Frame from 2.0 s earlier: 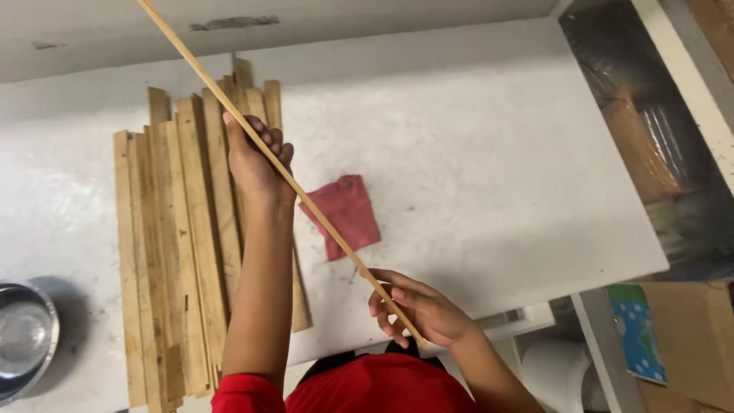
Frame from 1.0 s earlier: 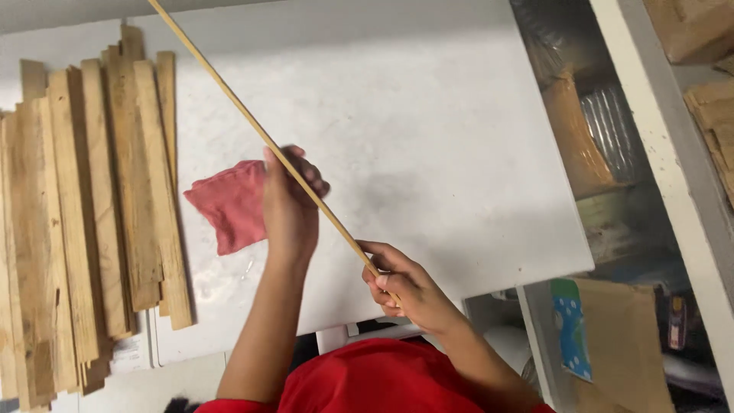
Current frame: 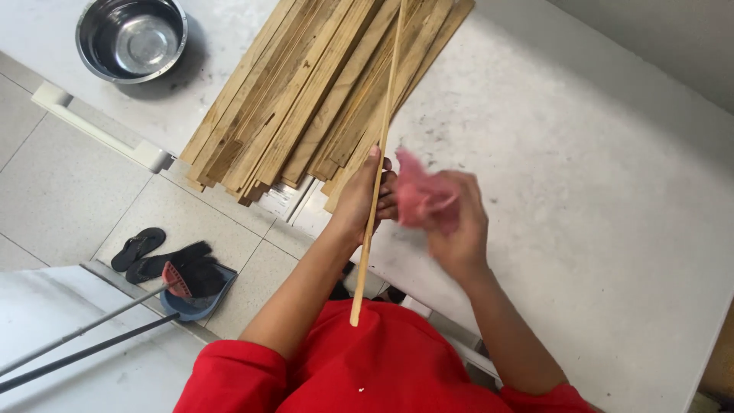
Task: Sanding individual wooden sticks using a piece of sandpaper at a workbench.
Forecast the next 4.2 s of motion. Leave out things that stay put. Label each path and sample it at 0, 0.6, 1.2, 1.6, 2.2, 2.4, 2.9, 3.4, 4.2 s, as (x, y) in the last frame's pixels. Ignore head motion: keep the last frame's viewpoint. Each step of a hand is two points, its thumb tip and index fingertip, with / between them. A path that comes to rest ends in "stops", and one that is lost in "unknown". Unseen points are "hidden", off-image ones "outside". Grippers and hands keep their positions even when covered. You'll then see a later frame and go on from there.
pink cloth: (425, 197) (343, 263) (355, 214) (357, 238) (350, 232) (331, 276) (389, 275) (417, 215) (323, 222)
thin pale wooden stick: (383, 143) (390, 135) (367, 126) (368, 134) (372, 129) (375, 129) (372, 138) (369, 143) (379, 144)
left hand: (370, 148)/(386, 168) (375, 127)/(386, 163) (355, 89)/(362, 135) (351, 109)/(373, 141) (354, 118)/(379, 150) (359, 120)/(376, 153) (357, 121)/(382, 154) (356, 122)/(380, 152) (368, 140)/(380, 166)
right hand: (411, 210)/(425, 185) (357, 280)/(341, 271) (344, 225)/(348, 200) (370, 247)/(359, 226) (362, 210)/(357, 214) (329, 264)/(331, 259) (395, 297)/(378, 241) (397, 240)/(423, 209) (334, 258)/(316, 240)

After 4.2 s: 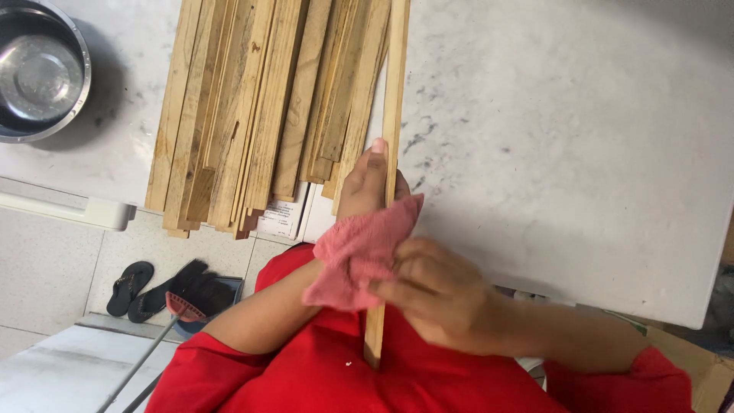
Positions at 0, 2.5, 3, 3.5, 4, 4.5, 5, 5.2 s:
pink cloth: (361, 252) (368, 247) (470, 219) (442, 264) (420, 249) (396, 289) (408, 267) (408, 263)
thin pale wooden stick: (391, 149) (397, 157) (389, 156) (389, 160) (391, 165) (403, 167) (394, 163) (398, 160)
left hand: (379, 149)/(397, 171) (398, 199)/(404, 206) (370, 152)/(397, 182) (371, 152)/(390, 178) (374, 160)/(390, 178) (385, 162)/(400, 183) (379, 157)/(400, 179) (380, 153)/(407, 177)
right hand: (386, 289)/(367, 280) (425, 250)/(405, 242) (474, 253)/(499, 192) (435, 288)/(449, 247) (393, 293)/(385, 285) (394, 315)/(388, 312) (393, 295)/(400, 303) (401, 295)/(396, 297)

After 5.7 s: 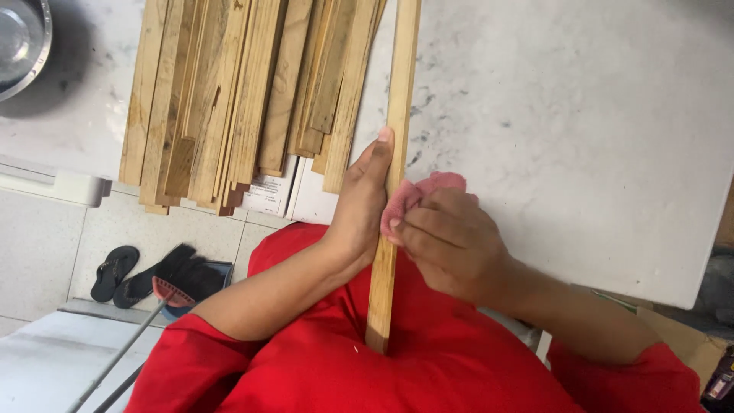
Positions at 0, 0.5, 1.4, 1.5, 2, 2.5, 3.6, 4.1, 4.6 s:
pink cloth: (413, 197) (399, 248) (414, 200) (414, 205) (418, 234) (408, 216) (454, 253) (408, 254) (471, 138)
thin pale wooden stick: (397, 138) (390, 136) (399, 139) (400, 134) (405, 132) (402, 131) (400, 133) (391, 131) (370, 97)
left hand: (379, 131)/(411, 145) (374, 133)/(396, 160) (381, 126)/(417, 139) (380, 126)/(410, 147) (381, 126)/(407, 153) (381, 121)/(408, 147) (381, 120)/(402, 147) (373, 126)/(392, 156) (350, 73)/(365, 116)
right hand: (392, 230)/(391, 234) (382, 271)/(384, 286) (391, 234)/(390, 245) (387, 256)/(387, 265) (386, 282)/(403, 300) (393, 260)/(395, 268) (456, 217)/(455, 217) (396, 306)/(388, 302) (436, 188)/(441, 154)

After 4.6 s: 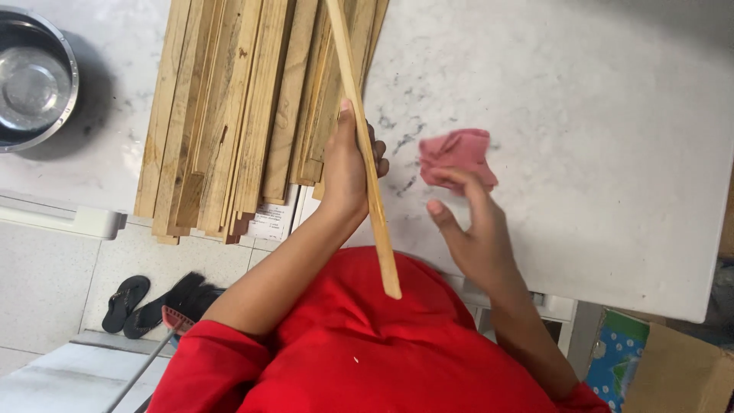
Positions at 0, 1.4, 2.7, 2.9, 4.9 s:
thin pale wooden stick: (360, 120) (367, 120) (384, 124) (383, 121) outside
left hand: (341, 99)/(356, 138) (352, 111)/(367, 141) (368, 114)/(386, 149) (369, 113)/(389, 147) (478, 290)/(468, 274)
right hand: (425, 205)/(429, 172) (389, 249)/(379, 221) (396, 286)/(387, 241) (404, 265)/(385, 247) outside

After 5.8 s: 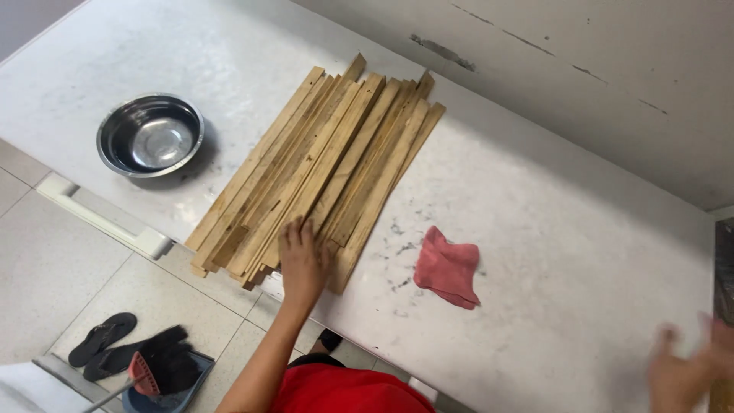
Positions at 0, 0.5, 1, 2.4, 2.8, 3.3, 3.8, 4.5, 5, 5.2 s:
pink cloth: (447, 267) (457, 257) (489, 275) (459, 268) (456, 265) (455, 260) (479, 246) (477, 251) (447, 265) (497, 244)
wooden stick with dark streak: (329, 164) (342, 147) (331, 151) (466, 264) (471, 258) stops
left hand: (325, 245)/(312, 220) (296, 205)/(291, 206) (283, 205)/(280, 202) (410, 293)/(426, 273) (411, 292)/(427, 271) (412, 293)/(427, 271) stops
right hand: (671, 326)/(708, 308) (420, 255)/(438, 231) (503, 276)/(500, 270) (451, 279)/(458, 263) (451, 275)/(457, 269) (451, 269)/(454, 264) (479, 255)/(482, 260) (476, 260)/(479, 264) (444, 272)/(450, 275) (495, 247)/(501, 254)

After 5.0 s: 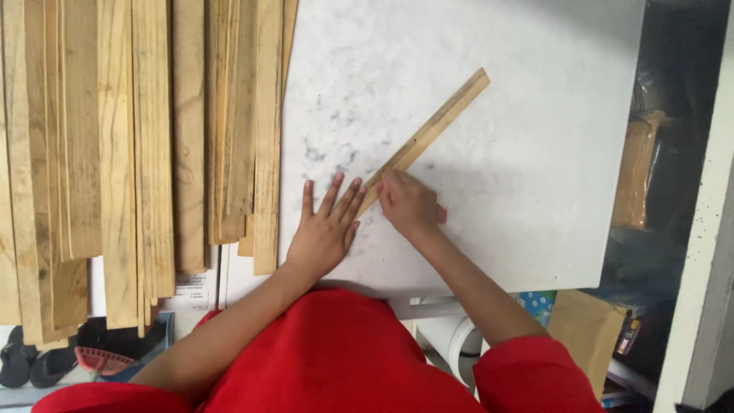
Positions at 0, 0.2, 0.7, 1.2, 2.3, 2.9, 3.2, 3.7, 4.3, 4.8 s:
pink cloth: (385, 187) (435, 138) (454, 115) (463, 102) (429, 126) (396, 168) (474, 80) (475, 185) (394, 190) (365, 203)
wooden stick with dark streak: (405, 156) (409, 158) (413, 159) (416, 158) (412, 152) (413, 158) (419, 146) (401, 182) (391, 189) (386, 184)
left hand: (357, 224)/(366, 188) (359, 227)/(366, 192) (361, 232)/(367, 198) (363, 235)/(370, 200) (359, 230)/(360, 191) (360, 237)/(367, 203) (361, 231)/(367, 198) (312, 296)/(314, 244) (306, 279)/(315, 249) (304, 271)/(313, 244)
right hand: (382, 187)/(390, 190) (431, 134)/(439, 141) (450, 115)/(459, 115) (465, 97)/(467, 84) (436, 117)/(438, 116) (398, 167)/(406, 165) (473, 73)/(483, 71) (485, 148)/(480, 155) (392, 196)/(398, 191) (366, 209)/(368, 195)

